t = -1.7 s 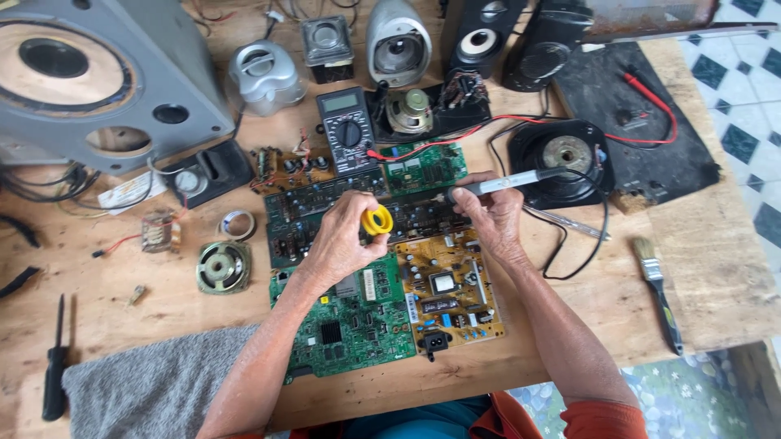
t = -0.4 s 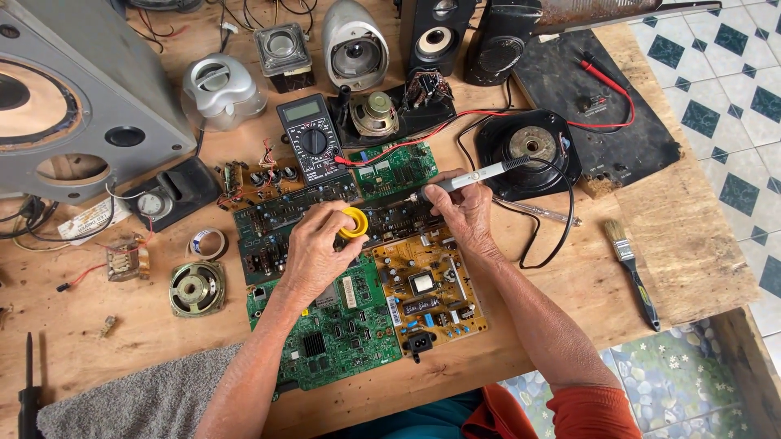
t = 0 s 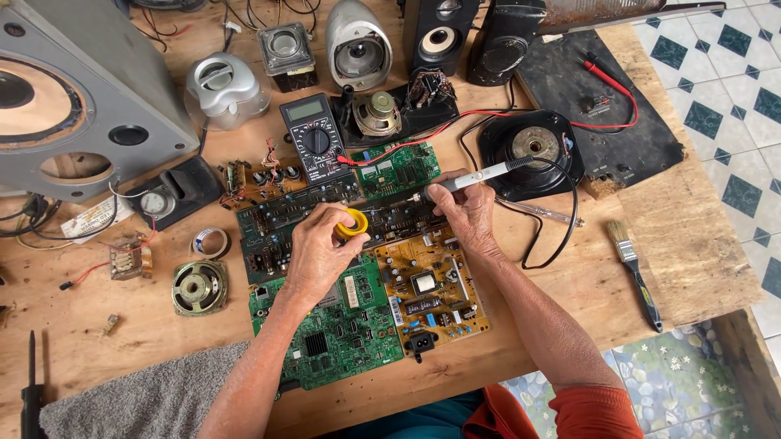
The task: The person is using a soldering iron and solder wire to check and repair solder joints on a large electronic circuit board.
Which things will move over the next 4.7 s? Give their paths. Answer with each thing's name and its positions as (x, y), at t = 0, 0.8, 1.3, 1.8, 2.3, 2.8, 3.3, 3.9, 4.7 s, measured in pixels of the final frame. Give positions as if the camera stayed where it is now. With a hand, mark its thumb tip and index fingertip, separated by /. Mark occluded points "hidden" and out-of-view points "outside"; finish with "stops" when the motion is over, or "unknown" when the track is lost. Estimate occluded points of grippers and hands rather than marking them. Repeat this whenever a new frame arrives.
grey soldering iron: (466, 180) (463, 182) (463, 182) (465, 181) (466, 181) (465, 181) (471, 180) (478, 176) (485, 176)
yellow solder wire spool: (351, 223) (354, 219) (360, 223) (363, 226) (367, 231) (371, 236) (360, 232) (366, 243) (384, 242)
left hand: (366, 235)/(349, 227) (361, 236)/(355, 227) (370, 234)/(356, 232) (373, 235)/(358, 238) (376, 241)/(361, 243) (377, 248)/(362, 246) (369, 244)/(353, 245) (371, 260)/(358, 254) (377, 255)/(386, 229)
right hand: (430, 186)/(433, 184) (430, 186)/(434, 184) (429, 186)/(431, 184) (431, 184)/(434, 185) (434, 184)/(437, 186) (433, 182)/(438, 187) (438, 178)/(442, 182) (447, 180)/(447, 186) (453, 180)/(455, 184)

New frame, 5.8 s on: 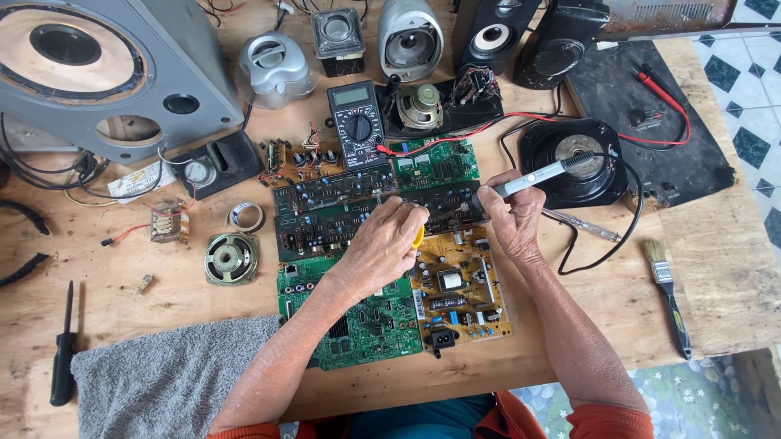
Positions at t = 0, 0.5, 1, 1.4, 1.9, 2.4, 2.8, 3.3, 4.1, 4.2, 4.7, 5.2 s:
grey soldering iron: (519, 184) (514, 183) (521, 178) (521, 178) (520, 179) (517, 180) (521, 181) (521, 181) (495, 194) (493, 195) (487, 228) (491, 223)
yellow solder wire spool: (416, 235) (414, 236) (416, 232) (418, 234) (419, 234) (417, 232) (414, 228) (392, 206) (359, 275) (360, 281) (376, 284) (377, 285)
left hand: (407, 248)/(422, 222) (404, 247)/(419, 223) (408, 244)/(421, 224) (410, 247)/(423, 226) (410, 247)/(423, 224) (409, 245)/(420, 223) (407, 242)/(420, 220) (395, 222)/(391, 202) (365, 289)/(357, 285) (365, 293)/(359, 291) (372, 292)/(371, 301) (382, 297)/(376, 294)
right hand: (480, 187)/(481, 187) (478, 186)/(479, 188) (486, 179)/(487, 185) (485, 181)/(487, 186) (485, 183)/(485, 186) (482, 185)/(483, 188) (487, 182)/(487, 185) (486, 184)/(483, 183) (458, 212)/(457, 200) (456, 212)/(456, 201) (450, 245)/(448, 230) (459, 229)/(453, 225)

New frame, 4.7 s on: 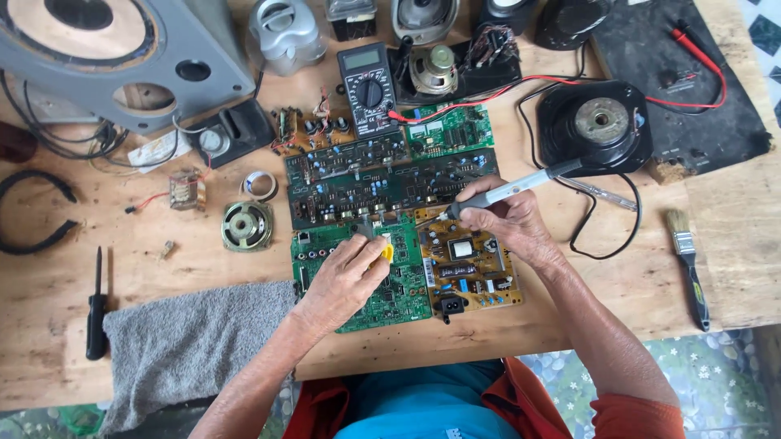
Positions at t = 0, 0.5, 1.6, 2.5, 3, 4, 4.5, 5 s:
grey soldering iron: (498, 194) (502, 188) (490, 198) (653, 150) (561, 135) (512, 168) (497, 180) (493, 198)
yellow solder wire spool: (384, 250) (386, 251) (412, 250) (367, 206) (347, 162) (411, 171) stops
left hand: (380, 258)/(379, 266) (391, 263)/(385, 259) (412, 260)/(412, 260) (381, 223)/(366, 211) (363, 177)/(346, 169) (422, 187)/(407, 181) stops
right hand: (460, 212)/(458, 197) (468, 195)/(463, 192) (443, 204)/(443, 212) (659, 127)/(604, 155) (555, 109)/(516, 132) (475, 167)/(483, 151) (465, 173)/(467, 161) (465, 179)/(464, 172)

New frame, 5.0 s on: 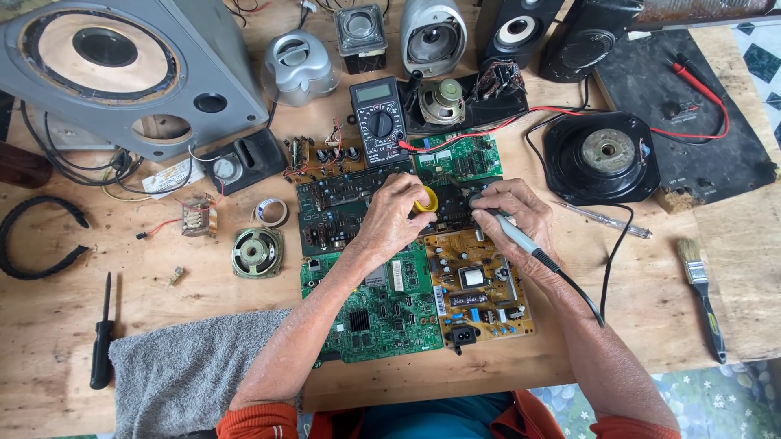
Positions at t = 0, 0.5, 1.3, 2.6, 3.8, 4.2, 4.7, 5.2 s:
grey soldering iron: (504, 227) (493, 236) (553, 191) (407, 163) stops
yellow solder wire spool: (425, 200) (419, 197) (334, 208) (325, 222) stops
left hand: (433, 216)/(422, 208) (433, 211)/(420, 205) (351, 222)/(335, 215) (339, 226)/(325, 221) stops
right hand: (476, 208)/(474, 201) (467, 220)/(465, 212) (527, 175)/(520, 174) (377, 170)/(381, 161) stops

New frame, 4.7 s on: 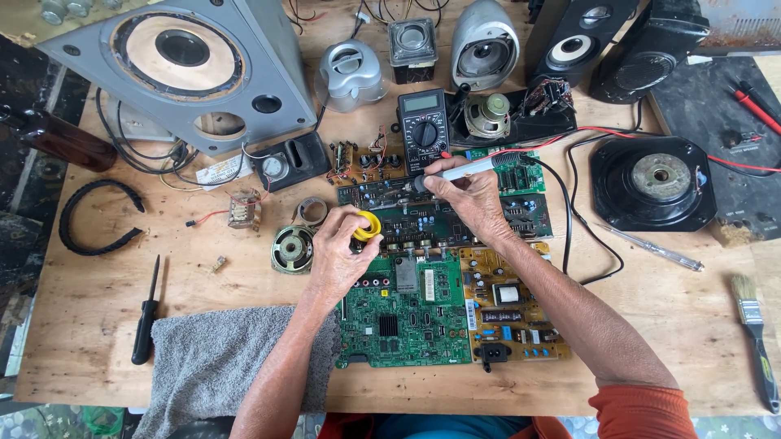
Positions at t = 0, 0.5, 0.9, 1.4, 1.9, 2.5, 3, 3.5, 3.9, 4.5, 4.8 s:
grey soldering iron: (454, 173) (454, 173) (457, 170) (457, 173) (518, 156) (522, 178) (507, 187) (491, 198) (495, 200) (485, 204) (483, 205)
yellow solder wire spool: (365, 226) (366, 225) (367, 226) (365, 225) (364, 225) (376, 234) (380, 242) (375, 243) (385, 248) (387, 241) (388, 242)
left hand: (377, 233)/(365, 226) (378, 232)/(366, 226) (378, 232)/(366, 228) (377, 232)/(365, 227) (376, 230)/(365, 227) (387, 241)/(378, 238) (387, 253)/(378, 239) (381, 257)/(369, 232) (391, 261)/(381, 236) (391, 256)/(385, 231) (390, 257)/(386, 232)
right hand: (421, 177)/(424, 166) (421, 178)/(425, 168) (426, 174)/(429, 165) (424, 176)/(427, 166) (488, 158)/(492, 146) (490, 179)/(494, 169) (477, 189)/(481, 179) (462, 201)/(464, 189) (463, 202)/(469, 189) (456, 205)/(458, 194) (454, 206)/(456, 194)

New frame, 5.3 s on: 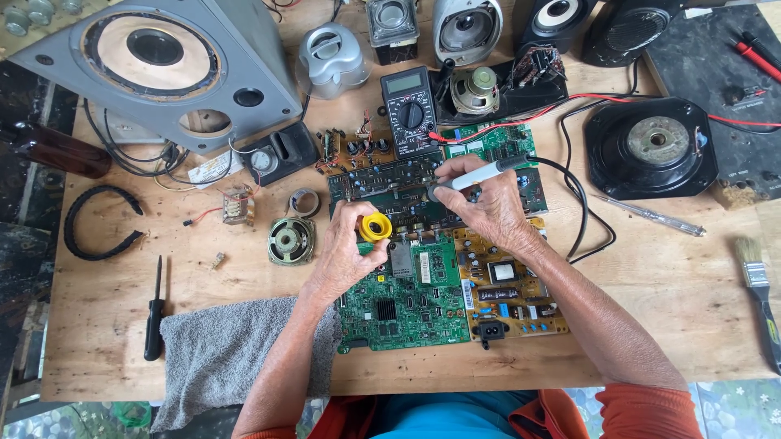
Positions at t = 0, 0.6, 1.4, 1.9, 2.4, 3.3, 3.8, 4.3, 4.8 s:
grey soldering iron: (465, 182) (466, 181) (553, 173) (595, 168) (555, 178) (560, 181) (556, 186) stops
yellow solder wire spool: (375, 228) (376, 227) (372, 224) (408, 214) (435, 216) stops
left hand: (382, 243)/(372, 215) (384, 244)/(374, 216) (381, 236)/(366, 211) (414, 229)/(409, 205) (429, 230)/(439, 204) (432, 225)/(439, 199) (431, 229)/(438, 202) stops
right hand: (437, 185)/(439, 175) (439, 184)/(440, 172) (513, 174)/(521, 159) (552, 165)/(562, 151) (521, 177)/(529, 165) (526, 180)/(534, 167) (521, 183)/(528, 171) (527, 183)/(535, 170) (520, 185)/(529, 172)

